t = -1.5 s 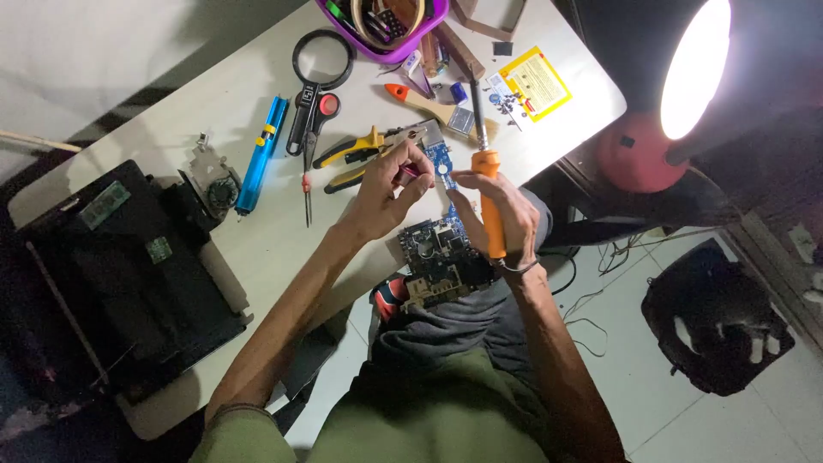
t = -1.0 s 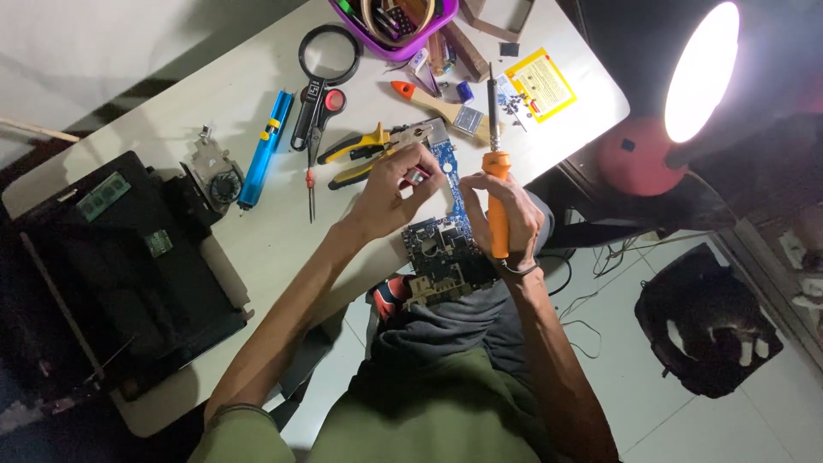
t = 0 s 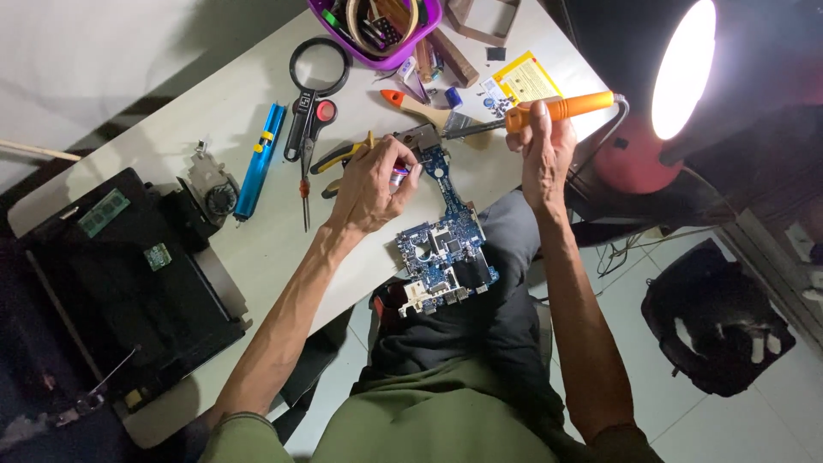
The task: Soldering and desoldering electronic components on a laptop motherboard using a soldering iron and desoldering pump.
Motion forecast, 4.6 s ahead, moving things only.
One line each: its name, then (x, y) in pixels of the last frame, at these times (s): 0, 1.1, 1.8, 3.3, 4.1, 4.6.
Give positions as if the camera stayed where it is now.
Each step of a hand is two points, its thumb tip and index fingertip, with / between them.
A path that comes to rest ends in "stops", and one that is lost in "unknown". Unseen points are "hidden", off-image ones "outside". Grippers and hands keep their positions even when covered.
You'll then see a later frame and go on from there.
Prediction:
right hand: (543, 105)/(526, 102) (522, 101)/(514, 108) (518, 107)/(513, 112) stops

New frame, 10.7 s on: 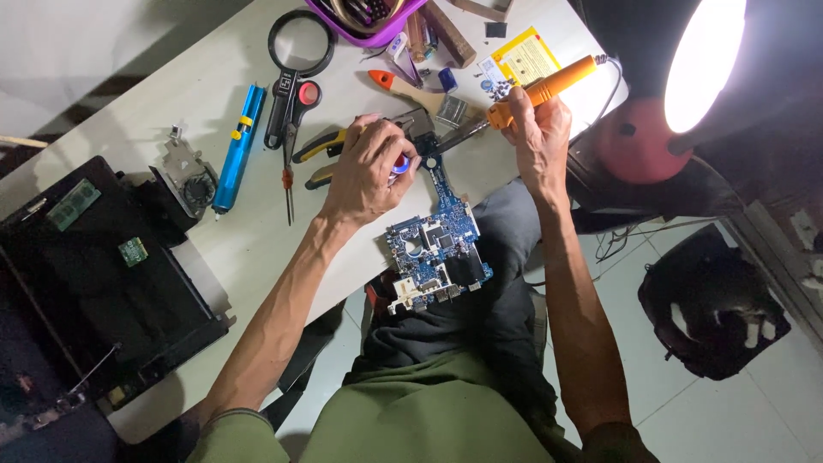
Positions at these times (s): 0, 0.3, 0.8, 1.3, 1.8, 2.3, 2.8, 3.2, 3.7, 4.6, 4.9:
orange soldering iron: (519, 105) (523, 103) (522, 106) (521, 106) (521, 106) (521, 106) (530, 103) stops
blue solder wire spool: (400, 163) (400, 164) (400, 164) (399, 164) (400, 164) (400, 164) (400, 163) (315, 229) (267, 251) stops
blue desoldering pump: (238, 148) (238, 148) (238, 148) (238, 148) (238, 148) (238, 148) (238, 148) (238, 148) (238, 148) (203, 95) (339, 95)
left hand: (414, 159)/(409, 155) (414, 159)/(409, 155) (414, 159)/(408, 155) (414, 159)/(409, 155) (415, 159)/(408, 157) (414, 159)/(409, 155) (415, 156)/(410, 152) (335, 214)/(330, 210) (293, 242)/(273, 233) (231, 118)/(197, 97) (328, 99)/(359, 66)
right hand: (518, 94)/(506, 103) (525, 94)/(513, 98) (522, 94)/(516, 106) (522, 95)/(515, 108) (519, 95)/(511, 107) (521, 96)/(510, 103) (531, 92)/(519, 93) (543, 82)/(525, 95) (541, 84)/(525, 102) (542, 81)/(527, 91) (542, 89)/(525, 95)

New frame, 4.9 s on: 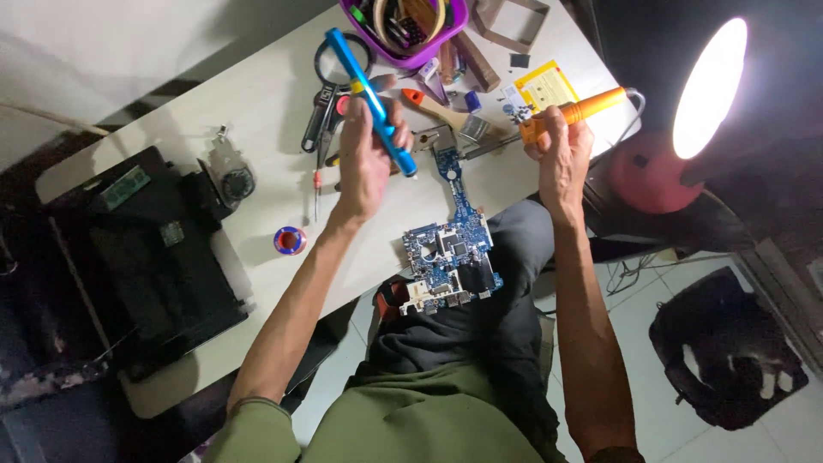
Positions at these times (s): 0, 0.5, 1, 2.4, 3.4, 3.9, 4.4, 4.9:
orange soldering iron: (549, 122) (542, 123) (548, 128) (521, 224) (556, 194) (535, 214) stops
blue desoldering pump: (372, 103) (395, 106) (395, 105) (396, 108) (396, 106) (403, 105) stops
left hand: (362, 105)/(392, 79) (396, 108)/(400, 85) (394, 101)/(400, 85) (400, 108)/(399, 89) (397, 105)/(400, 86) (404, 100)/(402, 85) (415, 102)/(414, 86) (418, 104)/(415, 90)
right hand: (557, 111)/(541, 116) (544, 113)/(531, 119) (554, 117)/(543, 120) (511, 217)/(524, 214) (556, 188)/(557, 186) (530, 205)/(540, 197) (539, 206)/(543, 207) (535, 207)/(537, 204)

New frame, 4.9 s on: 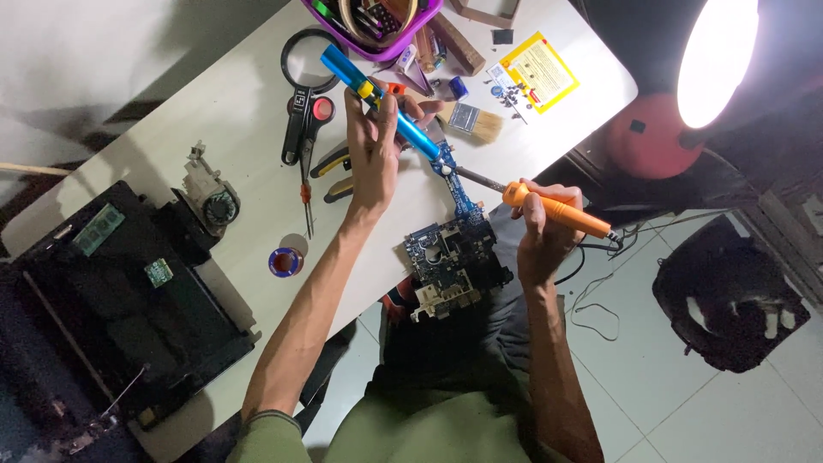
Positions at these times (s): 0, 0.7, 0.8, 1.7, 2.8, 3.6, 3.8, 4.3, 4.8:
orange soldering iron: (535, 202) (535, 202) (535, 202) (533, 201) (533, 202) (532, 201) (532, 202) (532, 202) (567, 216)
blue desoldering pump: (382, 104) (379, 105) (379, 105) (379, 106) (380, 107) (380, 107) (380, 107) (384, 110) (305, 99)
left hand: (393, 103)/(387, 86) (390, 102)/(387, 85) (389, 104)/(386, 86) (388, 105)/(386, 85) (390, 106)/(387, 87) (391, 108)/(389, 89) (390, 108)/(389, 91) (390, 110)/(395, 92) (220, 88)/(297, 123)
right hand: (531, 196)/(533, 192) (533, 196)/(535, 193) (532, 195)/(534, 193) (530, 195)/(534, 194) (531, 194)/(535, 194) (527, 195)/(532, 193) (528, 193)/(533, 193) (528, 195)/(535, 194) (571, 211)/(571, 212)

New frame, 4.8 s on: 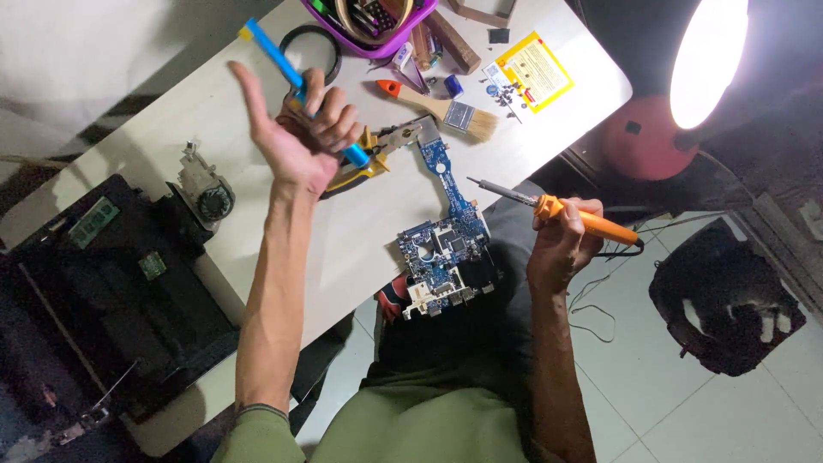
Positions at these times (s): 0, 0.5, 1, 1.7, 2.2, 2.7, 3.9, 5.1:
orange soldering iron: (566, 215) (564, 214) (566, 213) (563, 213) (561, 210) (559, 209) (536, 205) (532, 201)
blue desoldering pump: (309, 94) (297, 115) (321, 125) (308, 118) (309, 107) (314, 95) (353, 107) (368, 112)
left hand: (225, 82)/(301, 118) (211, 87)/(283, 136) (244, 85)/(300, 144) (279, 88)/(305, 103) (279, 75)/(312, 82) (304, 76)/(325, 56) (339, 89)/(342, 55) (362, 102)/(359, 77)
right hand: (570, 210)/(570, 211) (567, 209)/(567, 209) (569, 210)/(569, 210) (568, 208)/(568, 209) (565, 206)/(565, 207) (561, 205)/(564, 206) (534, 201)/(539, 196) (529, 194)/(531, 192)

